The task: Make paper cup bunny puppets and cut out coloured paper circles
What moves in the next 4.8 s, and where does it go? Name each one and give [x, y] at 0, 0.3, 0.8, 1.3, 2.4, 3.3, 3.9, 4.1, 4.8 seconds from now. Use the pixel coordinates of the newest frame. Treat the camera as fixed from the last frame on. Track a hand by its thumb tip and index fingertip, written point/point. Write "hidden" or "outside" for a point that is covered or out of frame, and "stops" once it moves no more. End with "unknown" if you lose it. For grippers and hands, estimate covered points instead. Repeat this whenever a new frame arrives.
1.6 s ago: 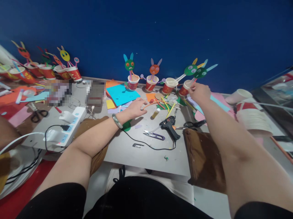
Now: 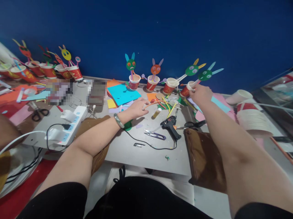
green cup bunny puppet with pale blue ears: [187, 90] [186, 90] [187, 90] [193, 87] [166, 98] [156, 99] [150, 84] stops
left hand: [146, 111]/[149, 105] [146, 111]/[149, 105] [146, 111]/[149, 105] [146, 111]/[149, 105] [163, 104]/[163, 104] [149, 112]/[158, 103] [149, 88]/[153, 86] [148, 87]/[151, 89] [147, 84]/[150, 88]
right hand: [190, 91]/[191, 89] [191, 90]/[191, 91] [192, 91]/[192, 89] [200, 88]/[198, 89] [173, 96]/[178, 99] [182, 117]/[184, 118] [197, 122]/[198, 125] [200, 121]/[200, 124] [165, 138]/[159, 135]

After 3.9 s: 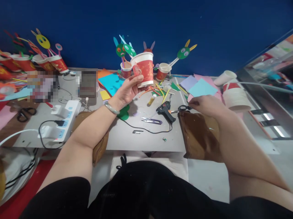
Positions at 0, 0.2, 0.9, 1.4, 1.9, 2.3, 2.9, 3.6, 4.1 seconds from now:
green cup bunny puppet with pale blue ears: [143, 69] [142, 69] [140, 70] [145, 73] [147, 73] [149, 75] [149, 77] [147, 76] [156, 92]
purple thread snips: [152, 121] [152, 121] [153, 122] [159, 109] [156, 94] [153, 94] [152, 94] [149, 120] [149, 120]
left hand: [143, 73]/[146, 71] [142, 72]/[145, 75] [141, 70]/[144, 74] [146, 73]/[150, 77] [146, 71]/[151, 78] [148, 75]/[152, 82] [149, 78]/[152, 84] [149, 85]/[149, 80] [153, 106]/[159, 93]
right hand: [190, 105]/[191, 107] [193, 103]/[193, 105] [161, 123]/[156, 121] [158, 108]/[165, 116] [154, 89]/[158, 101] [151, 89]/[156, 101] [150, 93]/[157, 101] [147, 120]/[150, 117] [160, 102]/[162, 98]

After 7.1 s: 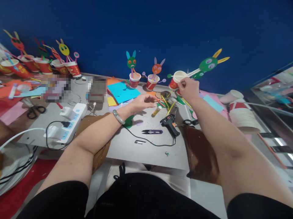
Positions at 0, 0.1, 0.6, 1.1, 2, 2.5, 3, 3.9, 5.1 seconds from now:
green cup bunny puppet with yellow ears: [178, 80] [179, 77] [169, 98] [180, 99] [189, 104] [185, 106] [180, 108] [176, 111] [175, 111]
left hand: [157, 106]/[157, 100] [157, 104]/[155, 97] [167, 112]/[165, 91] [165, 119]/[167, 99] unknown
right hand: [178, 83]/[177, 84] [178, 83]/[177, 85] [165, 109]/[166, 108] [171, 104]/[175, 100] [170, 110]/[172, 108] [167, 110]/[165, 108] [167, 109]/[167, 95] [160, 110]/[159, 109] [158, 110]/[162, 115]

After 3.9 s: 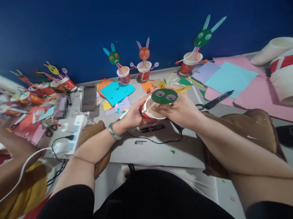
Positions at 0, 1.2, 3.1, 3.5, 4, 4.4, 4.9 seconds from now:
green cup bunny puppet with yellow ears: [153, 109] [153, 110] [150, 119] [150, 118] [144, 109] [145, 109] [148, 115]
left hand: [158, 124]/[156, 99] [147, 99]/[156, 106] [158, 113]/[147, 109] [153, 110]/[145, 110] [145, 102]/[140, 101] [146, 102]/[139, 102] [153, 105]/[143, 106]
right hand: [150, 106]/[150, 104] [150, 105]/[157, 109] [140, 111]/[149, 101] [144, 112]/[148, 94] [150, 99]/[156, 80] [148, 104]/[152, 101] [147, 109]/[143, 105]

